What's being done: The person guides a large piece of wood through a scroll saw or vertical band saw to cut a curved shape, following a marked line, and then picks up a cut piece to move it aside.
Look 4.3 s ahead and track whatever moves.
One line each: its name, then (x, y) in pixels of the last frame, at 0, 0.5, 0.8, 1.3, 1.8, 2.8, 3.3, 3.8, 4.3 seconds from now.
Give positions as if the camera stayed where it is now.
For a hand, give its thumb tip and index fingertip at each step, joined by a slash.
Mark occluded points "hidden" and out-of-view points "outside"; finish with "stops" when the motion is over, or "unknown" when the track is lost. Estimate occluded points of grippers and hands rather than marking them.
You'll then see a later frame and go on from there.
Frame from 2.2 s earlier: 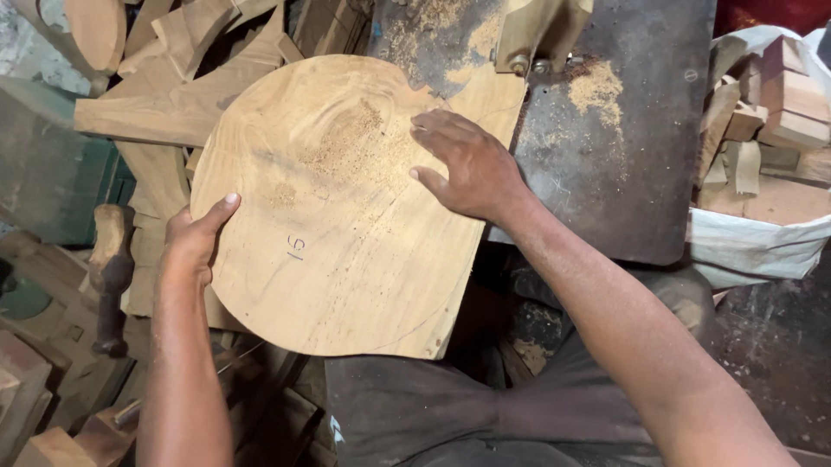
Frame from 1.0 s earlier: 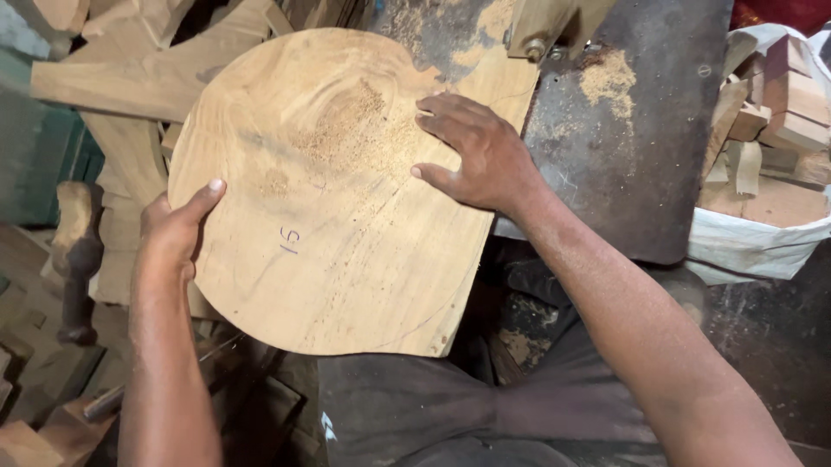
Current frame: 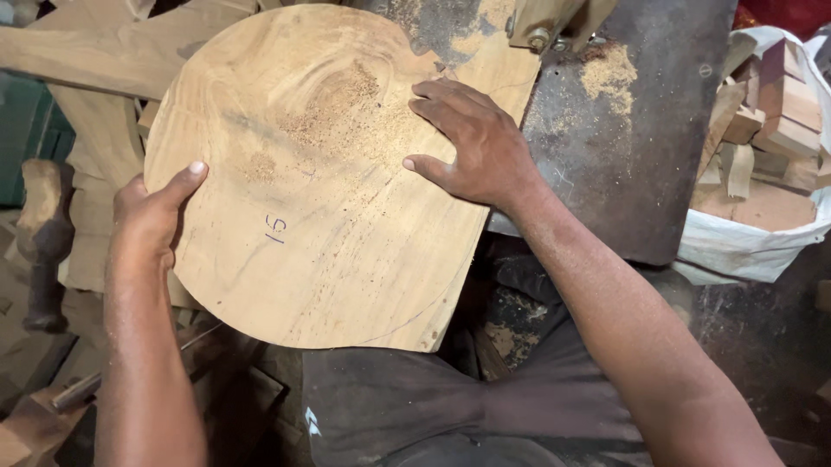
large rounded wooden board marked 15: (328, 179) (329, 181) (329, 182) (329, 181) (331, 182) (322, 172) (326, 192) (331, 196) (332, 196)
left hand: (201, 169)/(188, 163) (201, 169)/(189, 165) (199, 173)/(192, 169) (201, 176)/(194, 171) (204, 179)/(196, 174) (192, 156)/(187, 148) (196, 182)/(191, 176) (201, 190)/(194, 179) (205, 192)/(198, 183)
right hand: (407, 164)/(416, 104) (409, 165)/(418, 108) (409, 164)/(417, 106) (410, 165)/(418, 108) (411, 161)/(418, 107) (387, 190)/(412, 115) (396, 195)/(413, 126) (397, 208)/(416, 135) (403, 200)/(419, 135)

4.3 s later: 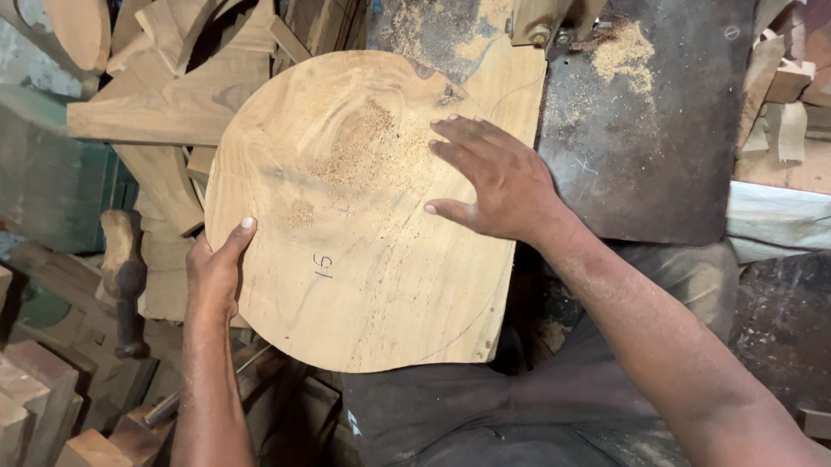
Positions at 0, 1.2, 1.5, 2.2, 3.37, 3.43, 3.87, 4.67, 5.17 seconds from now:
large rounded wooden board marked 15: (362, 211) (370, 215) (369, 214) (375, 214) (376, 211) (376, 210) (376, 209) (379, 214) (388, 224)
left hand: (250, 222)/(243, 214) (360, 122)/(327, 94) (484, 37)/(470, 18) (505, 55)/(490, 32) (509, 48)/(493, 30) (510, 47)/(494, 29) (510, 47)/(496, 34) (505, 52)/(491, 33) (505, 54)/(491, 31)
right hand: (427, 208)/(436, 143) (437, 200)/(441, 144) (438, 198)/(445, 145) (473, 302)/(484, 285) (490, 291)/(526, 255) (490, 289)/(526, 255) (492, 287)/(528, 251) (496, 293)/(529, 252) (514, 294)/(541, 254)

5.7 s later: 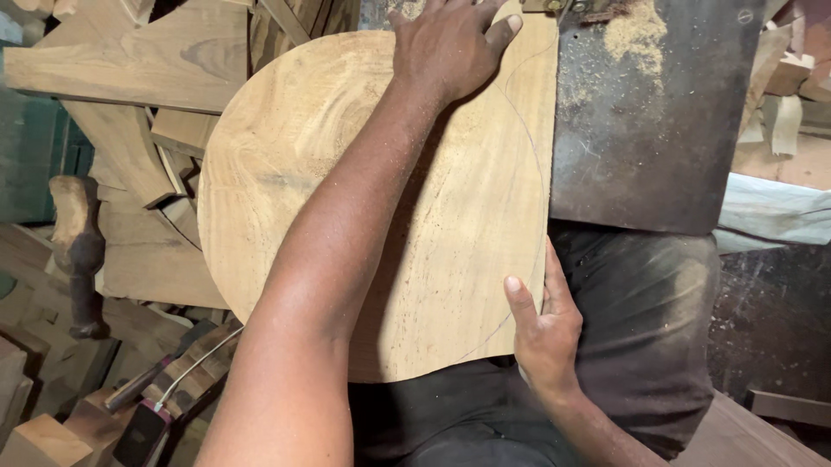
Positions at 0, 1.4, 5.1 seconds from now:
right hand: (510, 279)/(536, 238) (519, 276)/(546, 232) (515, 276)/(551, 228)

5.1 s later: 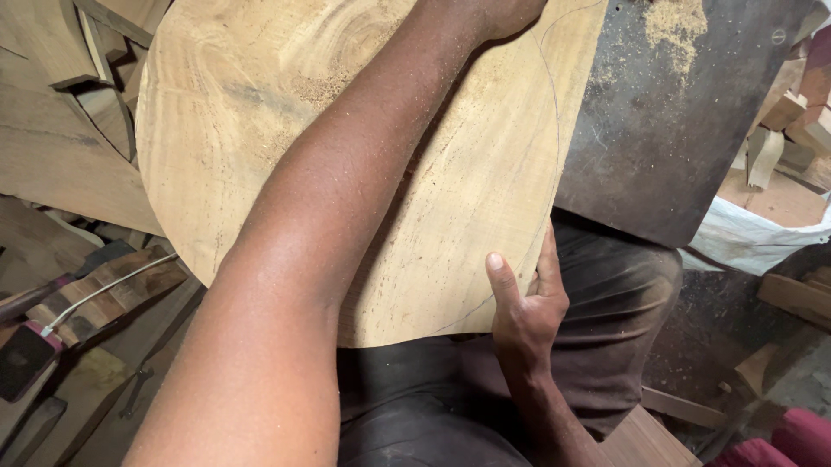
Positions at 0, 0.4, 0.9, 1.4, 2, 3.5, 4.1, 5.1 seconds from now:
large rounded wooden board marked 15: (357, 134) (357, 135) (367, 136) (374, 152) (382, 164) (390, 175) (396, 184) (404, 194)
right hand: (493, 258)/(537, 215) (495, 257)/(538, 214) (496, 259)/(538, 215) (505, 259)/(542, 214) (512, 262)/(547, 215) (545, 254)/(560, 227) (561, 250)/(572, 225) (511, 297)/(502, 274)

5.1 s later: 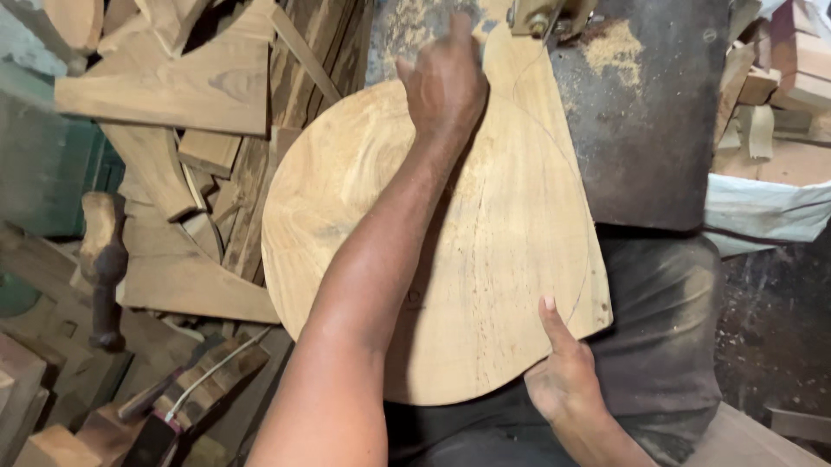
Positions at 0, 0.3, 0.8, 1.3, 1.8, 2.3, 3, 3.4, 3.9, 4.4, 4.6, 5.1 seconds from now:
large rounded wooden board marked 15: (434, 236) (435, 235) (438, 238) (438, 240) (437, 242) (437, 242) (440, 246) (442, 249) (443, 251) (446, 253) (448, 252) (454, 256)
left hand: (471, 46)/(463, 9) (511, 71)/(504, 41) (511, 78)/(494, 39) (492, 66)/(492, 35) (487, 73)/(486, 41) (483, 74)/(485, 44) (476, 77)/(477, 49) (467, 82)/(470, 53) (465, 87)/(467, 55) (455, 94)/(461, 59) (457, 91)/(459, 60) (460, 101)/(455, 72)
right hand: (546, 303)/(539, 289) (545, 301)/(538, 289) (551, 301)/(545, 289) (555, 301)/(548, 290) (552, 300)/(547, 287) (555, 301)/(549, 289) (557, 299)/(555, 285) (559, 296)/(557, 284) (568, 305)/(563, 292) (558, 298)/(554, 290) (558, 296)/(553, 289) (565, 294)/(559, 293)

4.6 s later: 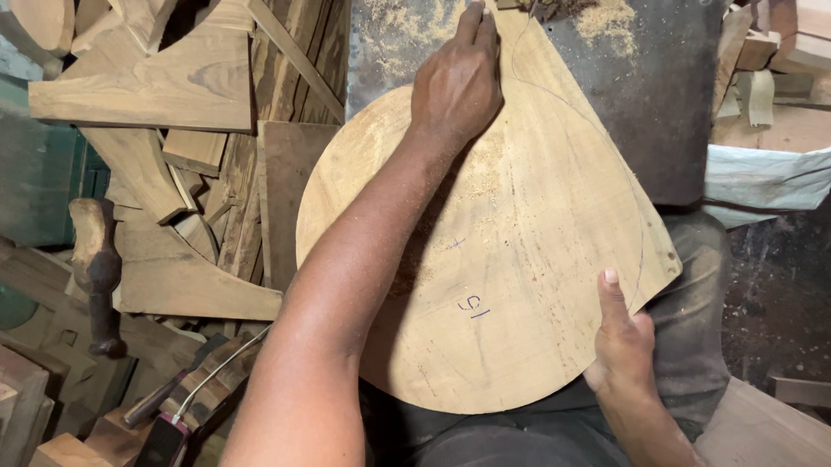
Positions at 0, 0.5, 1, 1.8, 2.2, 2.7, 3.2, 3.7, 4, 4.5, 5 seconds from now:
large rounded wooden board marked 15: (476, 235) (484, 239) (488, 242) (493, 245) (494, 247) (495, 245) (501, 248) (504, 249) (507, 247) stops
left hand: (479, 52)/(480, 14) (485, 61)/(477, 28) (481, 66)/(470, 32) (473, 73)/(459, 42) (468, 75)/(458, 49) (458, 85)/(447, 59) (460, 93)/(447, 56) (458, 101)/(445, 65) (453, 99)/(438, 65) (446, 107)/(427, 76) (448, 111)/(428, 75)
right hand: (608, 276)/(594, 269) (615, 274)/(601, 273) (620, 271)/(608, 269) (623, 263)/(617, 261) (625, 258)/(621, 248) (621, 253)/(609, 244) (605, 305)/(618, 278) (609, 303)/(625, 274) (622, 292)/(629, 267) (616, 278)/(628, 254) (620, 280)/(632, 254)

